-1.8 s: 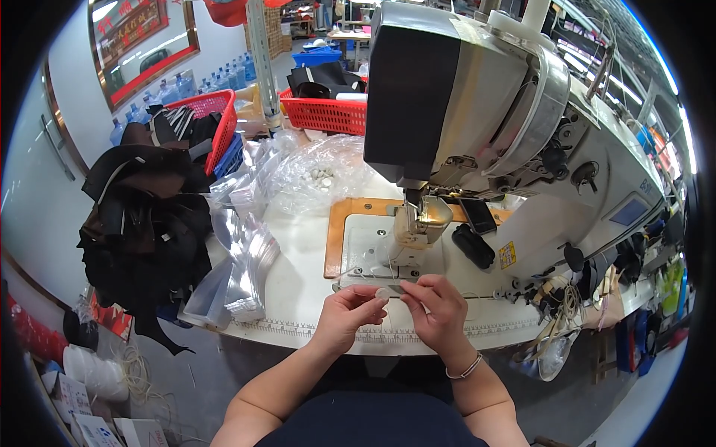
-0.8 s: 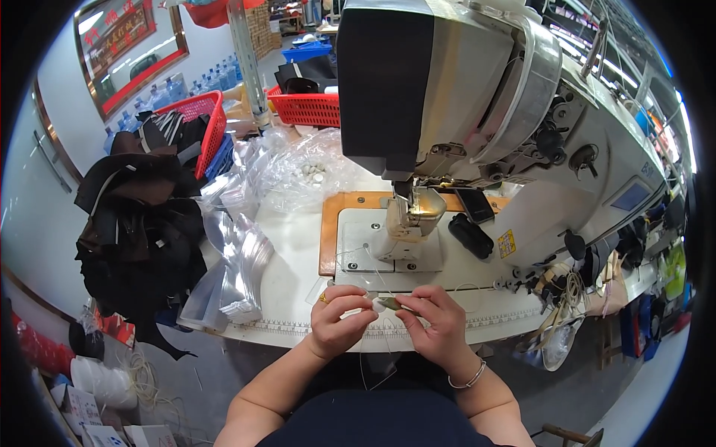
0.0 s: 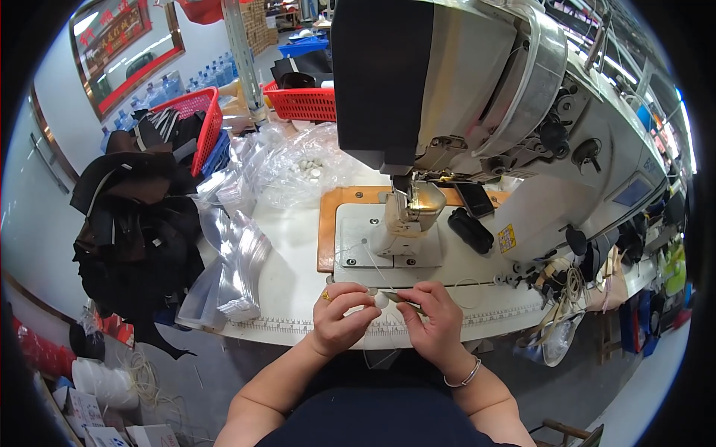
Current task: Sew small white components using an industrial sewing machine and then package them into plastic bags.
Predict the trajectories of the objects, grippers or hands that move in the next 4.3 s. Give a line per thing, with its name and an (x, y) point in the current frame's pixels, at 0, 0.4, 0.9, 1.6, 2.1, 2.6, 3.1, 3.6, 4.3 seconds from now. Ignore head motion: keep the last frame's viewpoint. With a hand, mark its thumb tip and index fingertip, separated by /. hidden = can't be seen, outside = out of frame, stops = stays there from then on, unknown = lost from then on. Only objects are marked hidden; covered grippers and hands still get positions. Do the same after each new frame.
thread snips: (403, 301) (455, 286) (483, 287) (480, 282) (493, 281) (494, 296) stops
clear plastic piece: (378, 324) (317, 267) (319, 239) (326, 220) (321, 231) (362, 271) (342, 273) (332, 313) (335, 323)
small white disc: (381, 299) (340, 272) (351, 249) (342, 223) (335, 236) (370, 285) (346, 284) (348, 294) (347, 292)
left hand: (371, 308)/(375, 309) (344, 269)/(339, 261) (349, 261)/(352, 239) (337, 225)/(343, 221) (334, 249)/(334, 220) (357, 288)/(367, 292) (332, 304)/(319, 276) (326, 317)/(317, 281) (323, 316)/(316, 288)
right hand: (401, 308)/(405, 292) (448, 286)/(453, 274) (479, 288)/(486, 278) (477, 294)/(484, 275) (497, 281)/(503, 269) (378, 285)/(365, 287) (364, 289)/(348, 289) (366, 301)/(349, 299) (366, 295)/(351, 299)

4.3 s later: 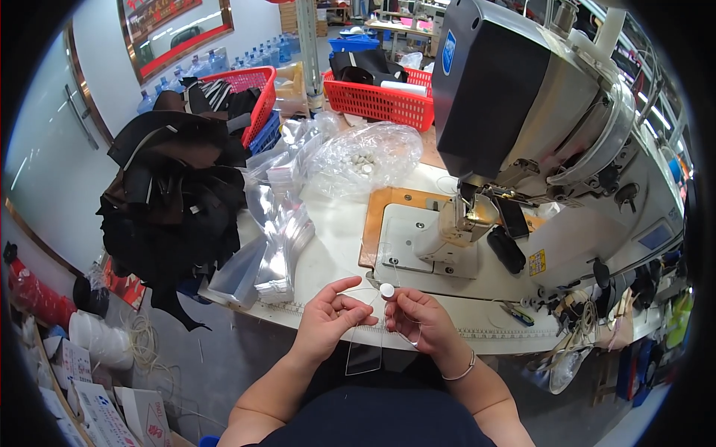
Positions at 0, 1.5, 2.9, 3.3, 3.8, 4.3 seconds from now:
clear plastic piece: (373, 318) (378, 320) (378, 214) (373, 243) stops
left hand: (362, 310)/(357, 281) (372, 312)/(369, 312) (393, 244)/(382, 224) (325, 225)/(307, 204) (279, 247)/(250, 226) (292, 250)/(267, 245)
right hand: (405, 296)/(390, 298) (404, 293)/(394, 290) (419, 321)/(417, 307) (481, 311)/(483, 302) (412, 305)/(410, 294) (377, 161)/(376, 162)

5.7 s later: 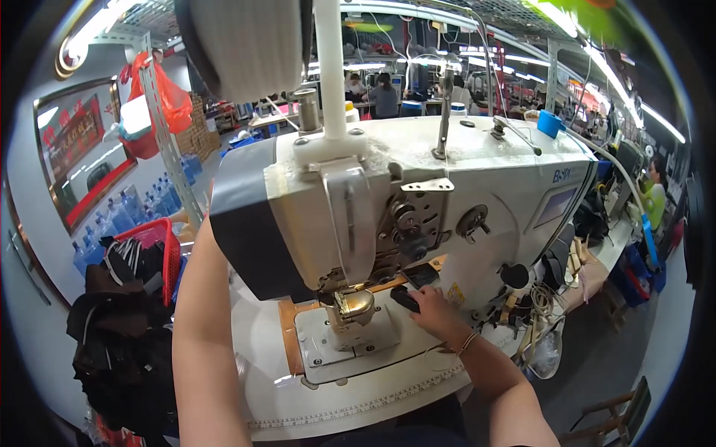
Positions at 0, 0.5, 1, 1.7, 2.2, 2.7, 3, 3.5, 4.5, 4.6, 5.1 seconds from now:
thread snips: (459, 349) (459, 349) (459, 349) hidden hidden (467, 341) (475, 343) stops
clear bag of white discs: hidden (412, 282) (430, 306) (408, 273) (414, 262) (416, 284) stops
left hand: (240, 182)/(241, 183) (307, 216)/(305, 212) (331, 327)/(329, 322) (428, 303)/(420, 279) (407, 286)/(409, 271) (421, 355)/(418, 326) (415, 375)/(415, 349) (427, 349)/(429, 332) (437, 337)/(437, 326) (434, 336)/(434, 326) (404, 352)/(403, 344)
right hand: (414, 316)/(416, 295) (417, 250)/(409, 246) (489, 340)/(485, 329) (392, 240)/(389, 232) (429, 315)/(423, 301) (475, 342)/(473, 335) (428, 350)/(429, 345) (437, 339)/(437, 340) (441, 335)/(440, 335) (440, 335)/(439, 335) (411, 351)/(410, 351)

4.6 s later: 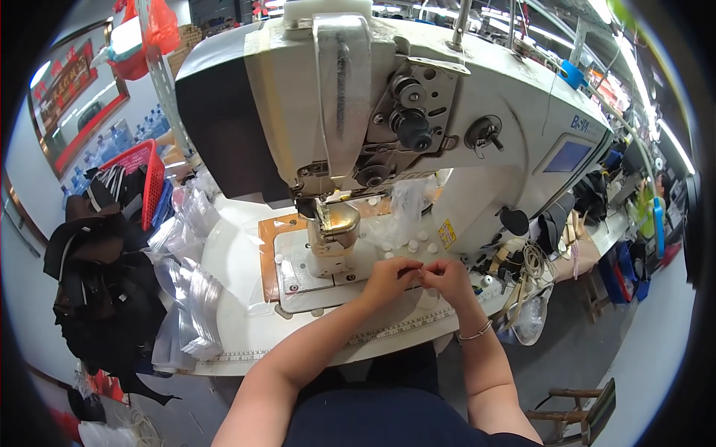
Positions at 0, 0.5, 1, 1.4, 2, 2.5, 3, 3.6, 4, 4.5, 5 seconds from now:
small white disc: hidden hidden (352, 307) (355, 315) (354, 318) (356, 318) (352, 318) (336, 321) (323, 323) (304, 326) (333, 311)
clear plastic piece: hidden hidden hidden hidden hidden hidden hidden (179, 290) (123, 202) (287, 326) (307, 304)
left hand: (416, 276)/(418, 265) (383, 287)/(383, 279) (185, 304)/(178, 307) (178, 304)/(174, 306) (178, 315)/(172, 309) (173, 312)/(169, 306) (170, 308)/(169, 303) (169, 296)/(181, 289) (111, 211)/(118, 199) (280, 333)/(275, 320) (289, 323)/(297, 315)
right hand: (423, 275)/(422, 275) (391, 288)/(390, 288) (355, 307)/(357, 307) (359, 317)/(360, 316) (358, 319)/(360, 318) (358, 320)/(361, 318) (354, 321)/(358, 320) (225, 365)/(222, 360) (213, 359)/(211, 360) (307, 329)/(311, 328) (338, 313)/(339, 310)

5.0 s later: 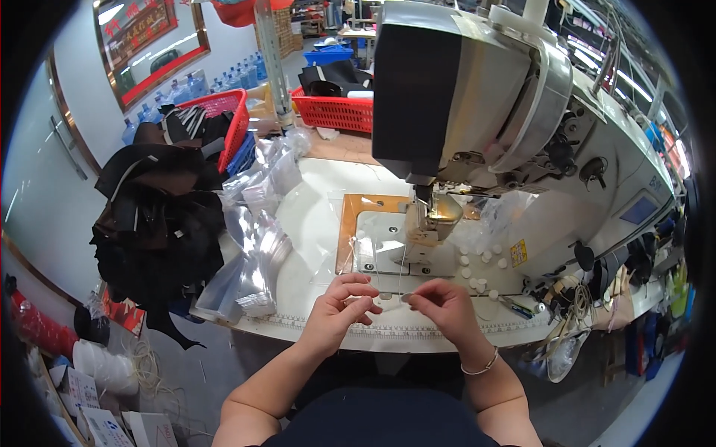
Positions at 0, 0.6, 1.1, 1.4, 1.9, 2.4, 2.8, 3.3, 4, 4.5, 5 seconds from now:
bundle of clear plastic pieces: (248, 266) (248, 266) (248, 266) (248, 266) (248, 266) (248, 266) (248, 266) (248, 266) (248, 266) (258, 271) (275, 286)
small white disc: (406, 298) (385, 310) (388, 311) (390, 312) (392, 314) (388, 312) (388, 314) (384, 316) hidden hidden hidden
clear plastic piece: (387, 285) (390, 325) (391, 326) (391, 329) (391, 330) (378, 328) (381, 329) (377, 333) (443, 324) (429, 318) (340, 344)
left hand: (366, 299)/(375, 294) (379, 314)/(387, 293) (378, 315)/(387, 294) (378, 315)/(388, 296) (382, 316)/(390, 299) (380, 317)/(384, 299) (377, 323)/(384, 300) (378, 321)/(382, 302) (222, 242)/(221, 238) (259, 256)/(270, 278) (250, 241)/(244, 234)
right hand: (412, 301)/(413, 299) (395, 309)/(395, 313) (398, 311)/(396, 313) (399, 312)/(398, 313) (402, 313)/(399, 317) (401, 313)/(394, 312) (395, 315)/(393, 317) (389, 319)/(389, 321) (451, 304)/(452, 304) (451, 307)/(450, 307) (362, 329)/(356, 327)

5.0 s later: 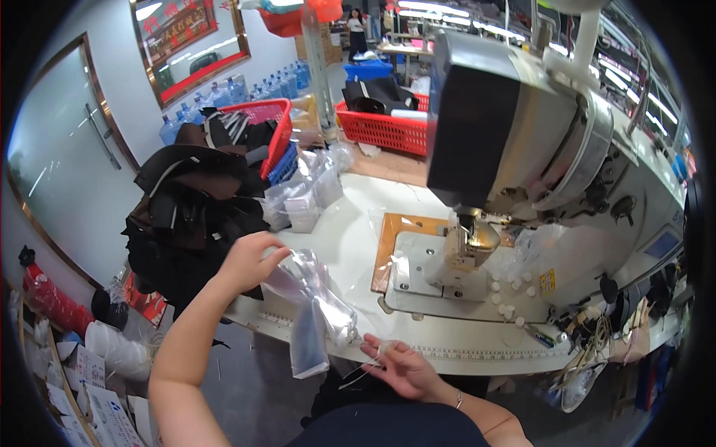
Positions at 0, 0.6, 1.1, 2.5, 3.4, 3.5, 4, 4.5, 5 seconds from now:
bundle of clear plastic pieces: (310, 299) (292, 323) (284, 333) (326, 246) stops
clear plastic piece: (367, 360) (341, 294) (410, 280) (430, 301) (421, 332) (419, 334) (416, 335) (416, 331) (449, 253)
left hand: (288, 253)/(282, 245) (243, 311)/(264, 327) (250, 367)/(279, 357) (424, 311)/(427, 303) (415, 321)/(418, 316) (414, 321)/(416, 316) (411, 324)/(413, 318) (409, 320)/(412, 312) (426, 222)/(425, 216)
right hand: (390, 347)/(384, 345) (349, 301)/(344, 298) (421, 310)/(419, 315) (433, 327)/(431, 319) (427, 329)/(428, 326) (428, 332)/(426, 324) (426, 330)/(423, 323) (429, 326)/(427, 318) (477, 264)/(473, 261)

